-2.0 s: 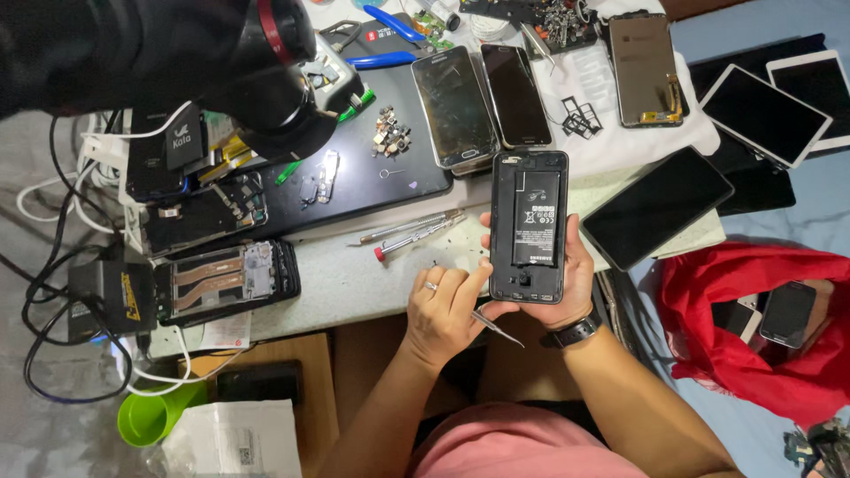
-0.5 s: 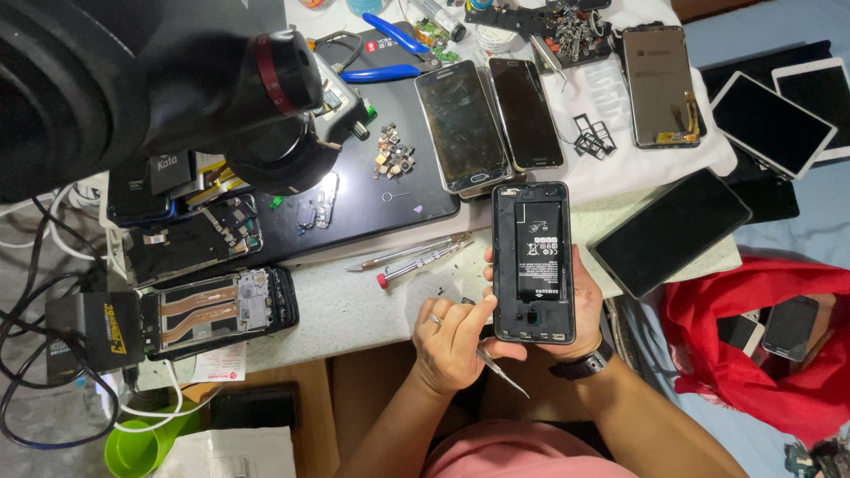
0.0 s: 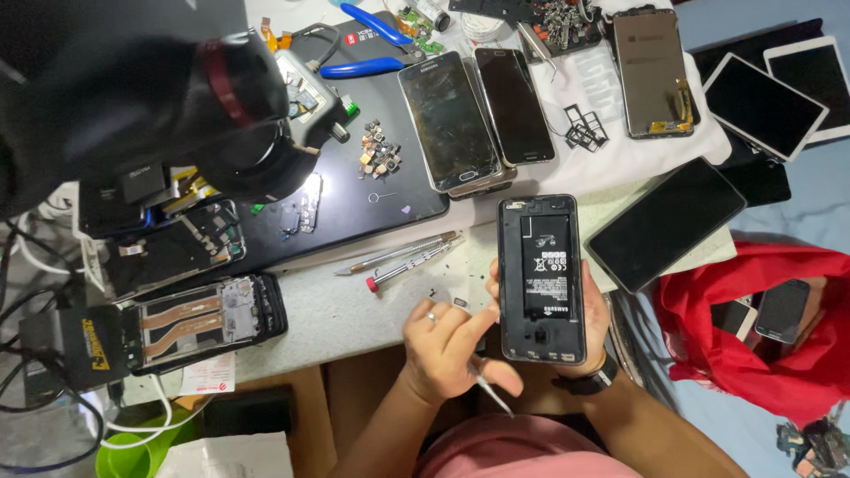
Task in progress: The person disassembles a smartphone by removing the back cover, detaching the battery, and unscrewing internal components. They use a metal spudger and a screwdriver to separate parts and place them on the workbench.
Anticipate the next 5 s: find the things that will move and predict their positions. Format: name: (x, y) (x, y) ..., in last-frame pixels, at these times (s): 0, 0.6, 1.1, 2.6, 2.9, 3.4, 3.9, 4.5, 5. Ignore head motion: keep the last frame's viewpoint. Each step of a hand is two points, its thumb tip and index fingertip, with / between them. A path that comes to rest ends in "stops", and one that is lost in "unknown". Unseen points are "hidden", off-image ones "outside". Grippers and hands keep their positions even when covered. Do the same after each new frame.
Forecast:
Samsung smartphone with teal circuit board and battery: (542, 280) (544, 283) (541, 292) (528, 288) (520, 287) (514, 274) (525, 266) (524, 264) (518, 279)
black plastic phone back frame: (542, 280) (544, 283) (541, 292) (526, 288) (518, 287) (513, 274) (520, 266) (519, 263) (513, 278)
metal spudger: (486, 386) (504, 312) (503, 313) (445, 346) (473, 353) (461, 320) (449, 317) (400, 272) (398, 338)
left hand: (526, 379)/(488, 307) (528, 289)/(501, 240) (529, 284)/(493, 240) (501, 281)/(488, 280) (494, 283)/(493, 276) (484, 263)/(480, 260) (487, 256)/(483, 250) (469, 240)/(462, 234) (458, 293)/(455, 291)
right hand: (589, 256)/(513, 247) (585, 257)/(521, 251) (584, 268)/(531, 260) (504, 297)/(534, 237) (496, 299)/(528, 239) (490, 287)/(524, 234) (494, 282)/(528, 221) (502, 300)/(519, 243) (499, 309)/(508, 263)

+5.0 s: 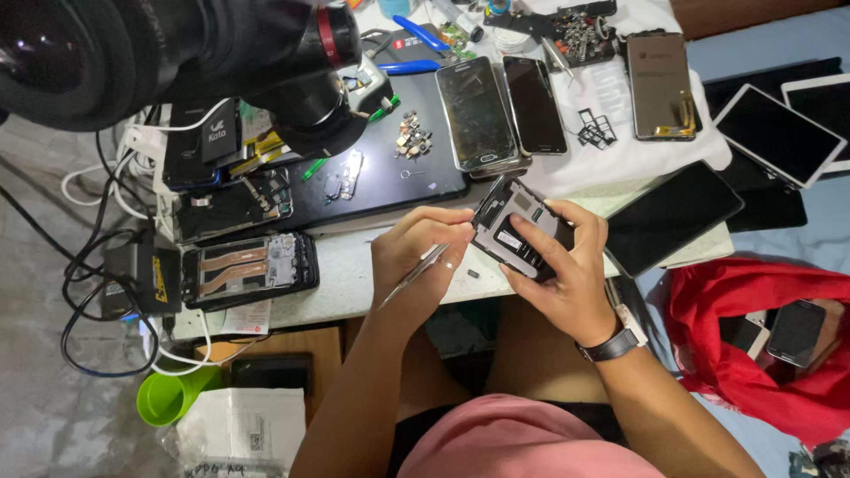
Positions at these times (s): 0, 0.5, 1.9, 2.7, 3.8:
Samsung smartphone with teal circuit board and battery: (523, 232) (511, 229) (558, 265) (822, 192) (737, 235)
black plastic phone back frame: (519, 231) (502, 227) (480, 235) (804, 105) (696, 158)
metal spudger: (414, 272) (395, 245) (362, 250) (396, 276) (453, 285)
left hand: (469, 238)/(467, 233) (449, 212)/(444, 207) (413, 218)/(404, 217) (414, 255)/(430, 243) (454, 262)/(453, 267)
right hand: (507, 269)/(516, 220) (506, 265)/(516, 220) (576, 243)/(553, 242) outside (773, 227)/(751, 207)

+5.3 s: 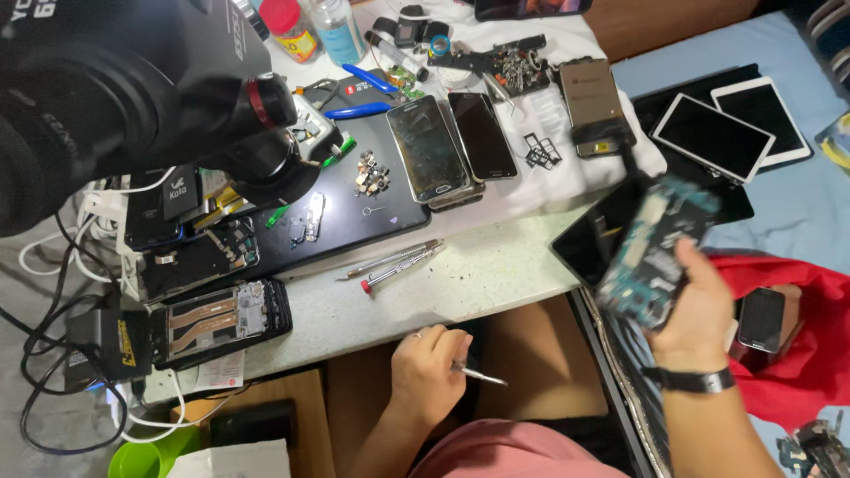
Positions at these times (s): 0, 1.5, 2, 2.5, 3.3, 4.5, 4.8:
Samsung smartphone with teal circuit board and battery: (657, 252) (460, 291) (462, 289) (464, 294) (464, 292) (451, 288) (445, 287)
black plastic phone back frame: (614, 193) (611, 106) (597, 105) (598, 108) (589, 101) (594, 111) (594, 111)
metal spudger: (473, 373) (375, 301) (379, 304) (379, 303) (376, 302) (326, 297) (354, 307)
left hand: (466, 338)/(463, 337) (411, 324)/(416, 300) (414, 321)/(416, 296) (415, 323)/(417, 299) (413, 322)/(417, 297) (315, 282)/(351, 287) (371, 298)/(377, 295)
right hand: (684, 238)/(661, 225) (632, 147)/(642, 117) (576, 153)/(617, 112) (589, 149)/(623, 102) (572, 137)/(608, 93) (476, 305)/(465, 261) (481, 311)/(464, 260)

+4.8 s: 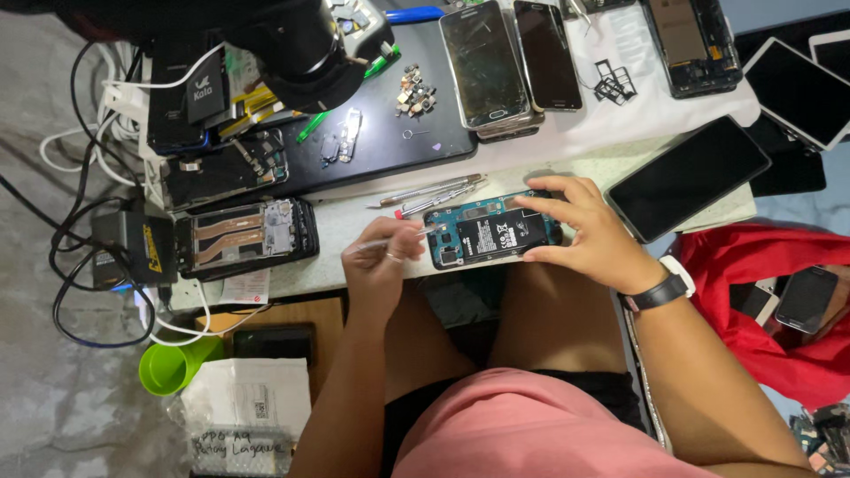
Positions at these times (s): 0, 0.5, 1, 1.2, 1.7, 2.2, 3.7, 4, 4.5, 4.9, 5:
Samsung smartphone with teal circuit board and battery: (493, 230) (493, 233) (493, 235) (492, 233) (494, 242) (516, 235) (551, 138) stops
metal spudger: (392, 240) (388, 248) (390, 248) (394, 249) (394, 252) (382, 245) (477, 229) stops
left hand: (411, 233)/(417, 230) (416, 243)/(414, 233) (414, 243)/(413, 241) (420, 248)/(417, 243) (414, 249)/(415, 248) (390, 245)/(395, 239) (506, 223)/(498, 210) stops
right hand: (529, 260)/(518, 201) (546, 258)/(527, 183) (545, 260)/(523, 197) (545, 259)/(522, 203) (549, 267)/(511, 202) (553, 257)/(553, 230) (577, 180)/(566, 159) stops

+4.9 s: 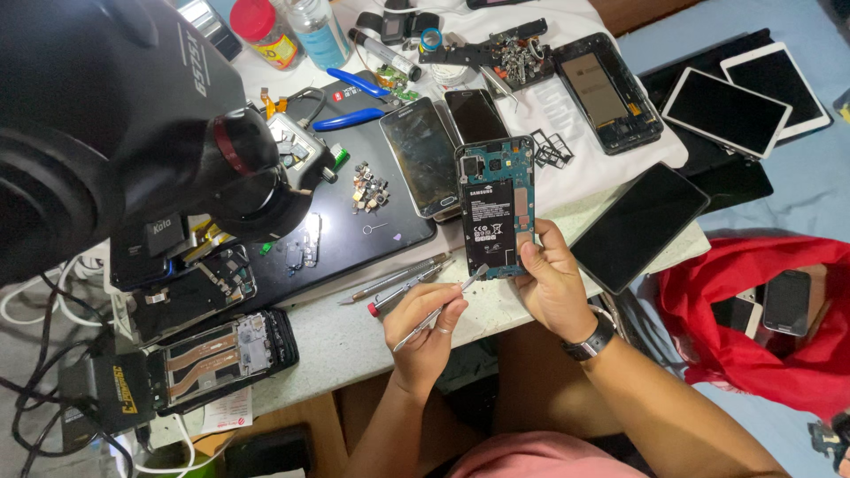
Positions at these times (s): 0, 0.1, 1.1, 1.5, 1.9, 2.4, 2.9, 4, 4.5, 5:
Samsung smartphone with teal circuit board and battery: (497, 208) (497, 207) (493, 204) (499, 203) (498, 212) (496, 218) (497, 212) (510, 207) (512, 206) (517, 202)
metal spudger: (440, 309) (440, 309) (436, 315) (447, 315) (477, 357) (465, 358) (470, 336) (480, 342) (488, 337) (492, 336)
left hand: (464, 298)/(456, 287) (464, 298)/(456, 287) (465, 304)/(450, 291) (472, 294)/(464, 284) (484, 299)/(482, 289) (485, 283)/(478, 283) (503, 295)/(503, 294) (513, 286)/(506, 289) (514, 278)/(505, 285) (516, 274)/(506, 284)

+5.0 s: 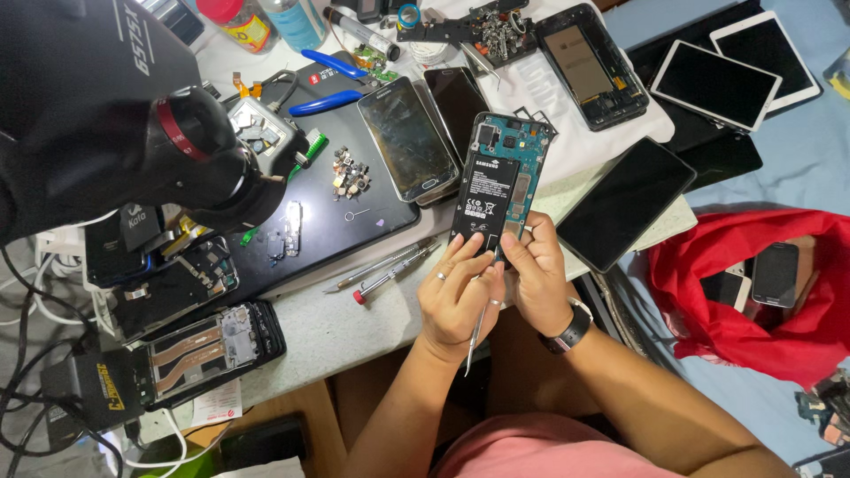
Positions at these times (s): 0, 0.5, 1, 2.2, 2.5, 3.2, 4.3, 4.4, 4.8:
Samsung smartphone with teal circuit board and battery: (501, 190) (502, 192) (478, 209) (464, 218) (464, 224) (455, 231) stops
metal spudger: (477, 327) (472, 329) (367, 261) (406, 279) (404, 269) (382, 254) (405, 296) (406, 296) (381, 233)
left hand: (500, 264)/(491, 274) (500, 269)/(491, 277) (425, 234)/(368, 228) (454, 221)/(427, 235) (452, 217)/(430, 227) (438, 228)/(417, 234) (440, 228)/(422, 245) (440, 227)/(422, 242) (425, 221)/(405, 227)
right hand: (510, 238)/(509, 218) (511, 237)/(509, 217) (502, 247)/(499, 225) (495, 255)/(491, 234) (492, 262)/(490, 240) (484, 262)/(482, 243) (483, 262)/(484, 244) (482, 264)/(483, 244) (481, 271)/(483, 247)

